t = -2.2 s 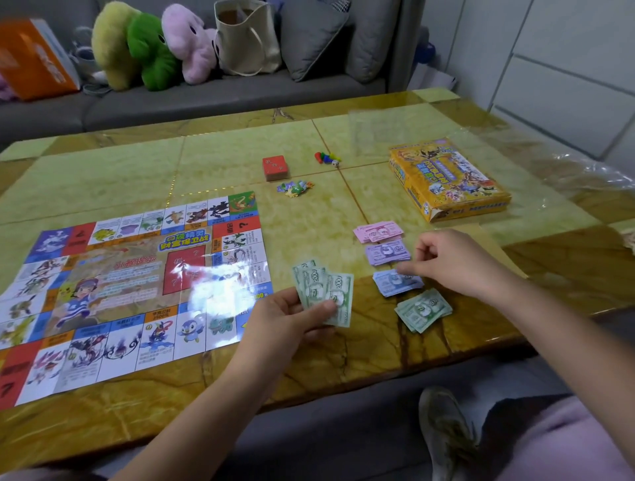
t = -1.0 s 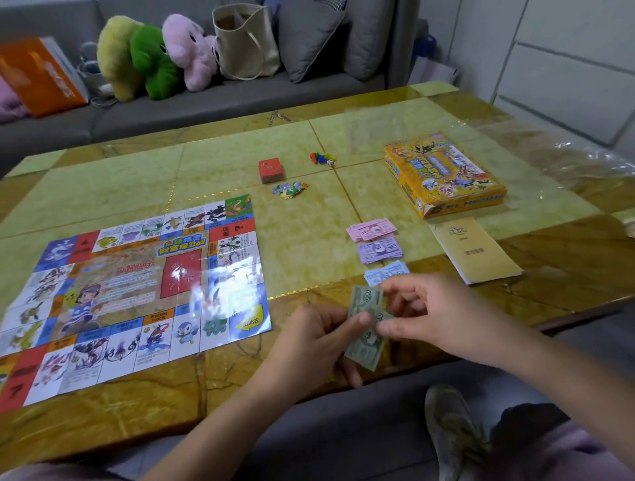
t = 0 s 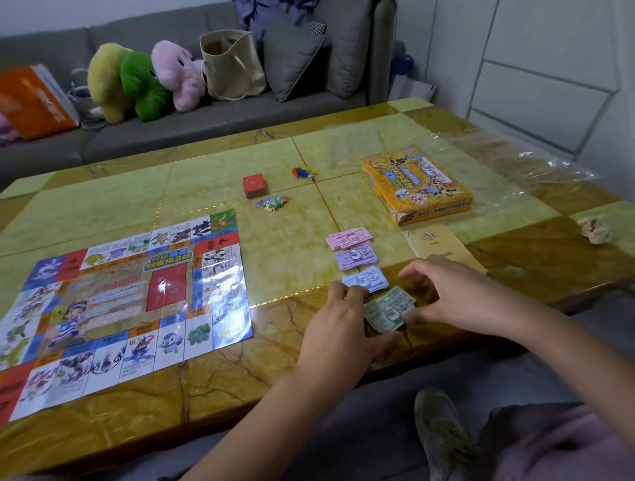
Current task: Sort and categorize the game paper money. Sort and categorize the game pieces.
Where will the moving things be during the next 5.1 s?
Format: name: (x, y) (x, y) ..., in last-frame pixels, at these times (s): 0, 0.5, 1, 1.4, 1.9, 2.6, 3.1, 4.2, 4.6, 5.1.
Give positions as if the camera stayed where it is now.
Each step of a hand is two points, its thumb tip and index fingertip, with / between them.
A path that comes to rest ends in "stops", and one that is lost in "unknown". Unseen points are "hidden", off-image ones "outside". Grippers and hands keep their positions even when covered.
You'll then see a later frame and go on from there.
stack of pink play money: (348, 238) (348, 238) (348, 238) (348, 238) (348, 238) (348, 238) (353, 236) (349, 235) (335, 226) (339, 230)
left hand: (402, 327)/(370, 282) (394, 324)/(377, 301) (399, 319)/(378, 290) (364, 299)/(342, 270) (368, 294)/(360, 274) (332, 240)/(324, 238) (342, 247)/(334, 234) (346, 248)/(342, 230) (341, 233)/(318, 236) (309, 243)/(320, 244)
right hand: (397, 320)/(391, 277) (400, 323)/(381, 289) (393, 323)/(380, 297) (388, 287)/(385, 266) (381, 291)/(369, 271) (388, 230)/(369, 219) (378, 228)/(361, 224) (357, 240)/(347, 224) (367, 220)/(353, 225) (344, 242)/(342, 224)

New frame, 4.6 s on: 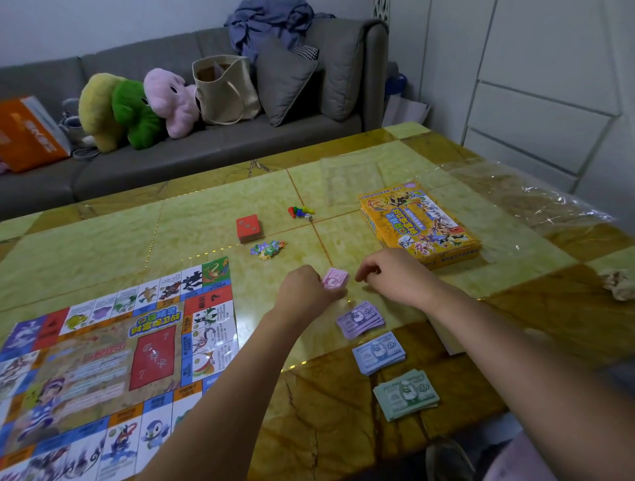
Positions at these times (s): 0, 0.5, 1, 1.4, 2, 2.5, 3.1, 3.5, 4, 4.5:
stack of pink play money: (335, 279) (339, 284) (340, 289) (342, 294) stops
left hand: (342, 288)/(318, 288) (308, 299)/(319, 300) (342, 302)/(333, 281) (338, 304)/(333, 285) (354, 314)/(340, 290) (360, 337)/(347, 305) (359, 335)/(348, 310) (360, 340)/(347, 310) (255, 306)/(249, 291) (222, 328)/(224, 304)
right hand: (369, 273)/(354, 278) (346, 298)/(343, 275) (349, 300)/(334, 279) (347, 290)/(334, 277) (372, 333)/(351, 302) (372, 332)/(357, 304) (371, 331)/(361, 307) (370, 330)/(366, 313) (317, 270)/(314, 251) (240, 260)/(252, 236)

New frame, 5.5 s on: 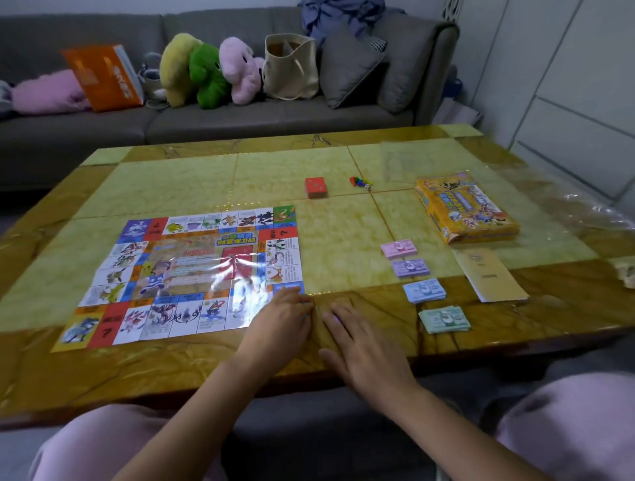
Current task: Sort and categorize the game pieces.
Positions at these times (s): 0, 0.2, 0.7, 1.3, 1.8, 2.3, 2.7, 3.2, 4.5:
bunch of colorful star tokens: (327, 309) (329, 345) (342, 343) (340, 355) (340, 318) (340, 283) (339, 258) (341, 249) (405, 210)
left hand: (307, 321)/(312, 323) (308, 319)/(312, 327) (305, 308)/(316, 303) (306, 306)/(314, 301) (310, 299)/(322, 290) (328, 266)/(370, 274) (339, 246)/(360, 243) (350, 238)/(346, 239) (396, 200)/(423, 205)
right hand: (322, 337)/(327, 317) (323, 342)/(332, 324) (320, 348)/(327, 338) (322, 341)/(348, 350) (334, 301)/(357, 324) (323, 258)/(338, 266) (334, 224)/(328, 244) (377, 204)/(374, 212) (466, 218)/(451, 217)

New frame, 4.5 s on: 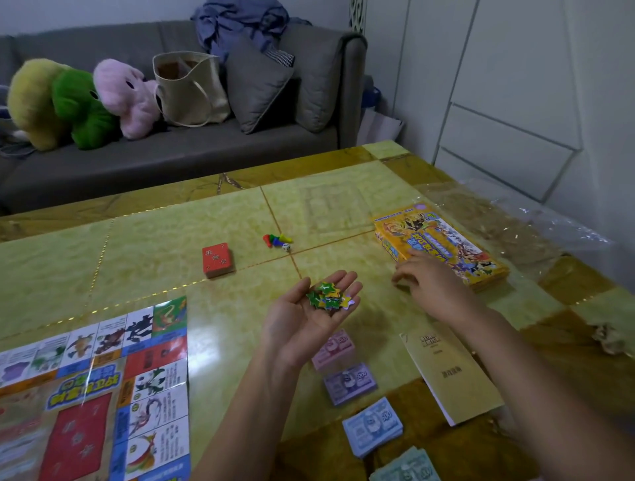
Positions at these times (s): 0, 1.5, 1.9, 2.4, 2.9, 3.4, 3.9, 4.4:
bunch of colorful star tokens: (328, 298) (332, 313) (305, 305) (320, 307) (314, 306) (314, 307) (311, 308) (310, 310)
green star token: hidden (349, 280) (342, 302) hidden hidden hidden hidden hidden
yellow star token: hidden (336, 306) (308, 297) (324, 298) (331, 290) (339, 292) (333, 298) (335, 295)
left hand: (316, 281)/(353, 281) (329, 321)/(354, 294) (306, 303)/(323, 286) (321, 306)/(334, 288) (330, 301)/(329, 285) (326, 296)/(330, 290) (331, 302)/(327, 291) (327, 299)/(328, 299)
right hand: (409, 277)/(391, 277) (350, 276)/(344, 278) (342, 295)/(345, 303) (334, 271)/(338, 282) (331, 295)/(338, 287) (343, 288)/(337, 279) (339, 300)/(336, 291) (337, 293)/(339, 292)

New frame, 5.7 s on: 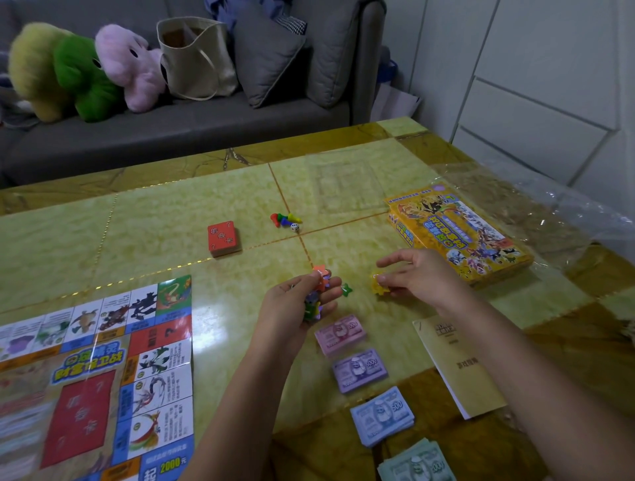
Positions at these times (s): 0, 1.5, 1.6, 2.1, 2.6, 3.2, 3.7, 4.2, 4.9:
bunch of colorful star tokens: (315, 297) (329, 307) (332, 308) (335, 309) (327, 310) (331, 313) (315, 299) (313, 297) (334, 301)
orange star token: (321, 274) (337, 286) (344, 283) (354, 289) (344, 286) (348, 285) (399, 262) (404, 271) hidden
purple star token: hidden hidden hidden (344, 298) (338, 297) (331, 287) (326, 280) (323, 278) (343, 288)
left hand: (320, 273)/(333, 278) (335, 300)/(359, 290) (337, 304)/(362, 293) (338, 306)/(362, 291) (335, 296)/(355, 292) (342, 288)/(351, 294) (316, 276)/(331, 279) (312, 278)/(337, 281) (337, 302)/(359, 288)
right hand: (376, 281)/(377, 270) (337, 278)/(343, 273) (337, 288)/(344, 277) (354, 277)/(352, 278) (344, 290)/(343, 275) (347, 284)/(343, 279) (405, 254)/(397, 248) (407, 263)/(402, 256) (342, 280)/(340, 264)

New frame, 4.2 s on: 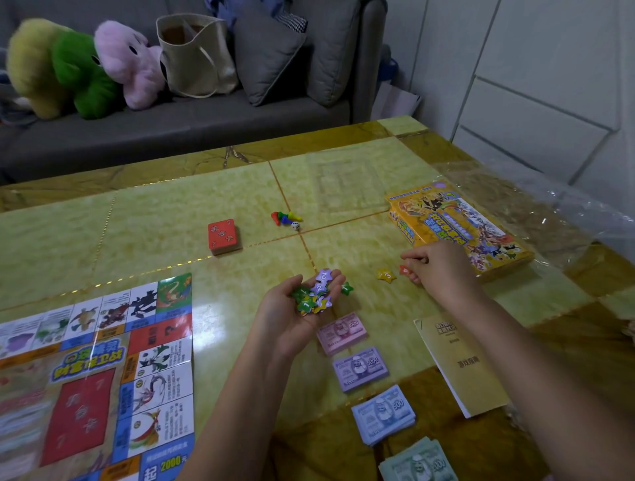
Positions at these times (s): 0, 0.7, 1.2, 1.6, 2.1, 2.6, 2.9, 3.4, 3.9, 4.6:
bunch of colorful star tokens: (314, 296) (335, 300) (335, 303) (336, 303) (333, 304) (336, 304) (336, 305) (337, 306) (336, 304) (302, 287)
purple star token: (324, 277) (344, 287) (345, 289) (348, 292) (348, 288) (349, 284) (350, 284) (350, 289) (349, 288) (367, 298)
left hand: (313, 276)/(338, 279) (338, 301)/(360, 286) (343, 298)/(365, 288) (345, 298)/(367, 286) (339, 294)/(360, 285) (343, 300)/(365, 286) (342, 300)/(362, 290) (345, 301)/(366, 293) (345, 301)/(365, 291) (307, 285)/(323, 270)
right hand: (408, 261)/(403, 254) (343, 278)/(341, 262) (341, 288)/(344, 275) (347, 283)/(347, 276) (336, 290)/(332, 279) (347, 286)/(345, 267) (344, 288)/(341, 277) (352, 287)/(350, 283) (351, 285)/(354, 283) (356, 293)/(369, 280)

